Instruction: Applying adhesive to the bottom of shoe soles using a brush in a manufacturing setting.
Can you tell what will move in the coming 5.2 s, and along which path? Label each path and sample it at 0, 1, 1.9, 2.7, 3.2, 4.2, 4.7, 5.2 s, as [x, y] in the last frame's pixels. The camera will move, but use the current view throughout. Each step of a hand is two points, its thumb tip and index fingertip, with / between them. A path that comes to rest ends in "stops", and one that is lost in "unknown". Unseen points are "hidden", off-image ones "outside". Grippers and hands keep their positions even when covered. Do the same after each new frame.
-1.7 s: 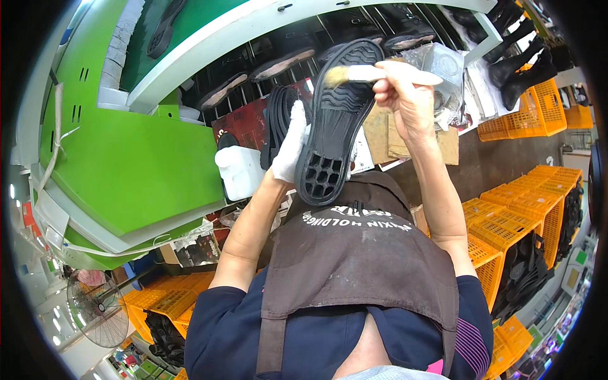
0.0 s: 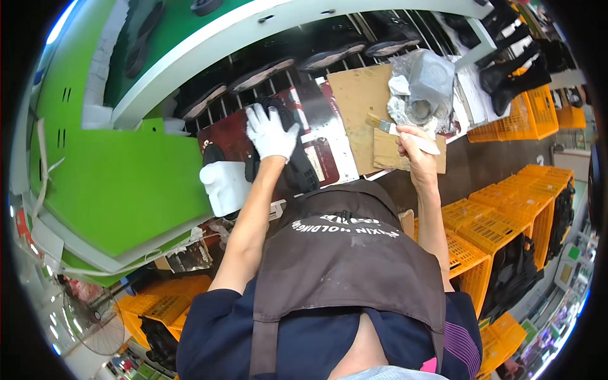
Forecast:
white-handled glue brush: [401, 132] [436, 116] [425, 128] [389, 133] [374, 137] [323, 169] [365, 111] [367, 103]
black rubber shoe sole: [293, 157] [299, 140] [314, 131] [302, 127] [298, 135] [321, 130] [336, 135] [317, 146]
left hand: [295, 127]/[270, 107] [268, 103]/[278, 96] [298, 141]/[317, 128] [360, 130]/[343, 92] [343, 145]/[340, 119] [357, 167]/[358, 151] [353, 185]/[356, 159] [293, 133]/[335, 135]
right hand: [403, 135]/[399, 129] [430, 110]/[429, 111] [421, 133]/[419, 125] [401, 137]/[393, 129] [385, 135]/[375, 129] [321, 167]/[317, 158] [368, 112]/[359, 102] [367, 104]/[359, 95]

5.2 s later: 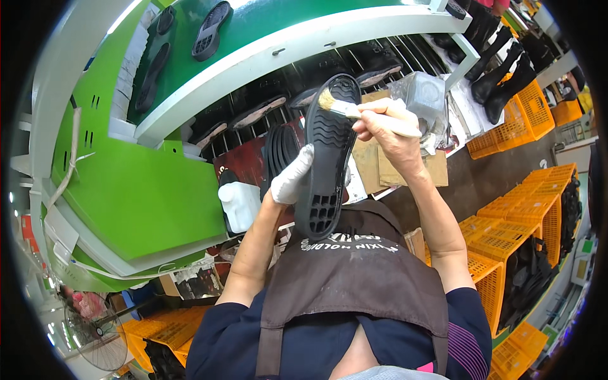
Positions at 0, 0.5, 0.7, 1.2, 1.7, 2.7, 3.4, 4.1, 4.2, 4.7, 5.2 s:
white-handled glue brush: [367, 116] [340, 164] [335, 180] [336, 187] [342, 185] [393, 152] [388, 152] [369, 164] [362, 169] [338, 193] [359, 136]
black rubber shoe sole: [328, 157] [312, 142] [306, 140] [327, 168] [343, 187] [323, 193] [325, 176] [323, 174] [321, 171] [318, 163] [316, 167]
left hand: [307, 145]/[342, 148] [280, 120]/[319, 118] [281, 118]/[312, 113] [319, 145]/[337, 152] [336, 185]/[344, 173] [312, 162]/[326, 153] [307, 150]/[332, 152] [305, 147]/[333, 149] [307, 149]/[335, 156] [302, 147]/[325, 146] [297, 145]/[326, 144]
right hand: [366, 116]/[360, 110] [336, 169]/[332, 163] [331, 181]/[326, 175] [335, 196]/[331, 188] [356, 194]/[346, 187] [396, 163]/[386, 156] [384, 156]/[382, 156] [364, 170]/[358, 159] [365, 175]/[362, 171] [340, 192]/[335, 193] [359, 143]/[352, 135]

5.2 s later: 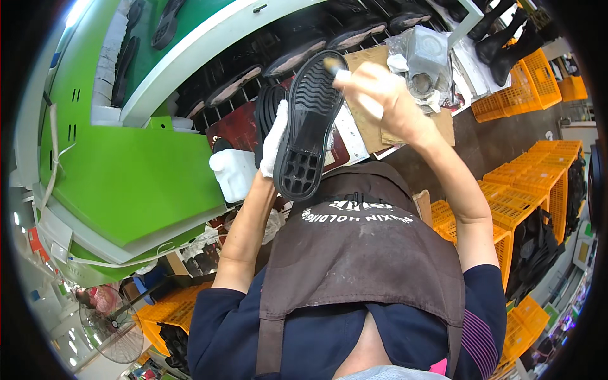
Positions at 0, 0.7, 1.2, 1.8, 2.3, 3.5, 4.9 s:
white-handled glue brush: [353, 87] [337, 185] [352, 138] [368, 94] [404, 78] [409, 103] [431, 86]
black rubber shoe sole: [310, 125] [309, 118] [313, 125] [323, 130] outside outside outside
left hand: [286, 102]/[318, 100] [284, 95]/[317, 93] [286, 98]/[322, 99] [303, 108]/[331, 109] outside [296, 127]/[276, 112] [273, 122]/[291, 117]
right hand: [354, 95]/[346, 87] [340, 201]/[326, 195] [360, 154]/[347, 147] [362, 99]/[360, 91] [416, 81]/[407, 77] [411, 100]/[406, 98] [424, 83]/[426, 81]

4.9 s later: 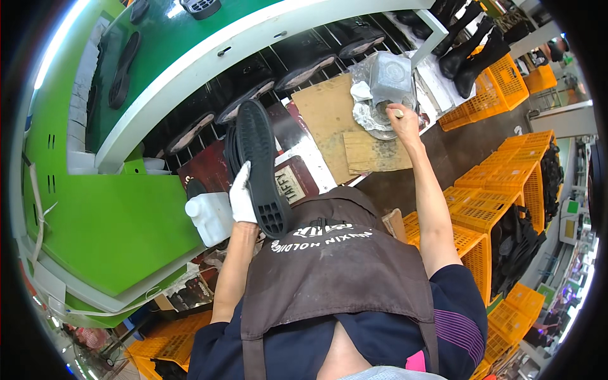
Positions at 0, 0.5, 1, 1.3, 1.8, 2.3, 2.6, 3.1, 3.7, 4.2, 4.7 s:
white-handled glue brush: [395, 112] [401, 117] [398, 116] [400, 125] [415, 113] [308, 164] [348, 132] [334, 150] [295, 179] [332, 111] [324, 136]
black rubber shoe sole: [261, 167] [273, 168] [269, 157] [269, 151] [264, 128] [287, 142] [279, 149] [285, 147] [300, 148] [313, 150] [291, 155]
left hand: [243, 166]/[260, 160] [248, 171]/[288, 165] [272, 175]/[285, 144] [283, 165]/[284, 138] [308, 141]/[303, 120] [327, 153]/[331, 149] [327, 153]/[325, 138] [325, 154]/[325, 147] [329, 163]/[334, 158] [314, 181]/[323, 161] [261, 143]/[292, 139]
right hand: [388, 110]/[390, 107] [396, 112]/[396, 113] [394, 118]/[395, 112] [396, 130]/[393, 124] [429, 113]/[421, 109] [310, 164]/[303, 160] [354, 129]/[346, 129] [335, 148]/[331, 148] [288, 182]/[286, 177] [328, 110]/[322, 107] [319, 139]/[315, 133]

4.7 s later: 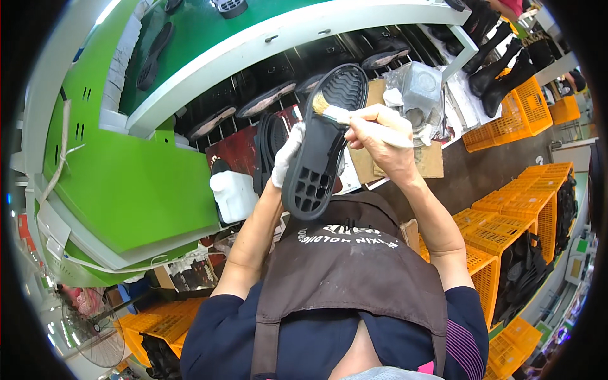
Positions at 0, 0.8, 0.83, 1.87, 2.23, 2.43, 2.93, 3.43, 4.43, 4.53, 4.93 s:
white-handled glue brush: [359, 122] [336, 178] [337, 179] [396, 159] [372, 160] [402, 132] [391, 134] [366, 133] [361, 133] [369, 115] [330, 198]
black rubber shoe sole: [324, 141] [318, 144] [319, 148] [321, 168] [328, 169] [325, 170] [326, 155] [325, 156] [320, 150] [318, 150] [307, 146]
left hand: [298, 124]/[327, 126] [303, 121]/[327, 119] [305, 125]/[330, 122] [313, 153]/[330, 148] [312, 131]/[342, 147] [310, 137]/[338, 145] [305, 135]/[329, 137] [300, 131]/[333, 136] [302, 139]/[325, 138] [301, 142]/[321, 139] [280, 126]/[314, 128]
right hand: [355, 124]/[351, 119] [332, 182]/[328, 175] [332, 183]/[327, 176] [400, 169]/[387, 163] [379, 175]/[367, 168] [401, 140]/[395, 130] [389, 134]/[387, 137] [368, 142]/[361, 136] [360, 129]/[355, 136] [366, 111]/[359, 116] [347, 212]/[324, 207]

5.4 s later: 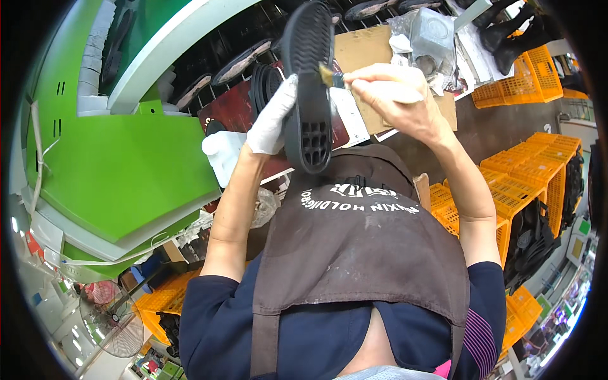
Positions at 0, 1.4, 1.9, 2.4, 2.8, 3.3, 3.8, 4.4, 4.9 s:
white-handled glue brush: [367, 85] [444, 89] [433, 96] [442, 79] [435, 72] [450, 84] [436, 90] [431, 72] [340, 93]
black rubber shoe sole: [308, 87] [317, 22] hidden hidden hidden outside outside outside hidden
black rubber shoe sole: hidden hidden hidden [278, 106] [277, 96] [295, 85] [299, 63] [296, 69] [314, 79]
left hand: [295, 81]/[319, 74] [279, 7]/[339, 3] [254, 27]/[252, 27] [300, 125]/[282, 128] [277, 116]/[278, 108] [266, 93]/[307, 83] [274, 77]/[314, 67] [345, 86]/[344, 69] [330, 89]/[340, 100]
right hand: [359, 88]/[357, 80] [458, 82]/[448, 84] [447, 89]/[435, 89] [439, 75]/[436, 74] [428, 69]/[430, 68] [445, 74]/[442, 78] [433, 92]/[430, 84] [454, 77]/[441, 69] [342, 92]/[333, 89]

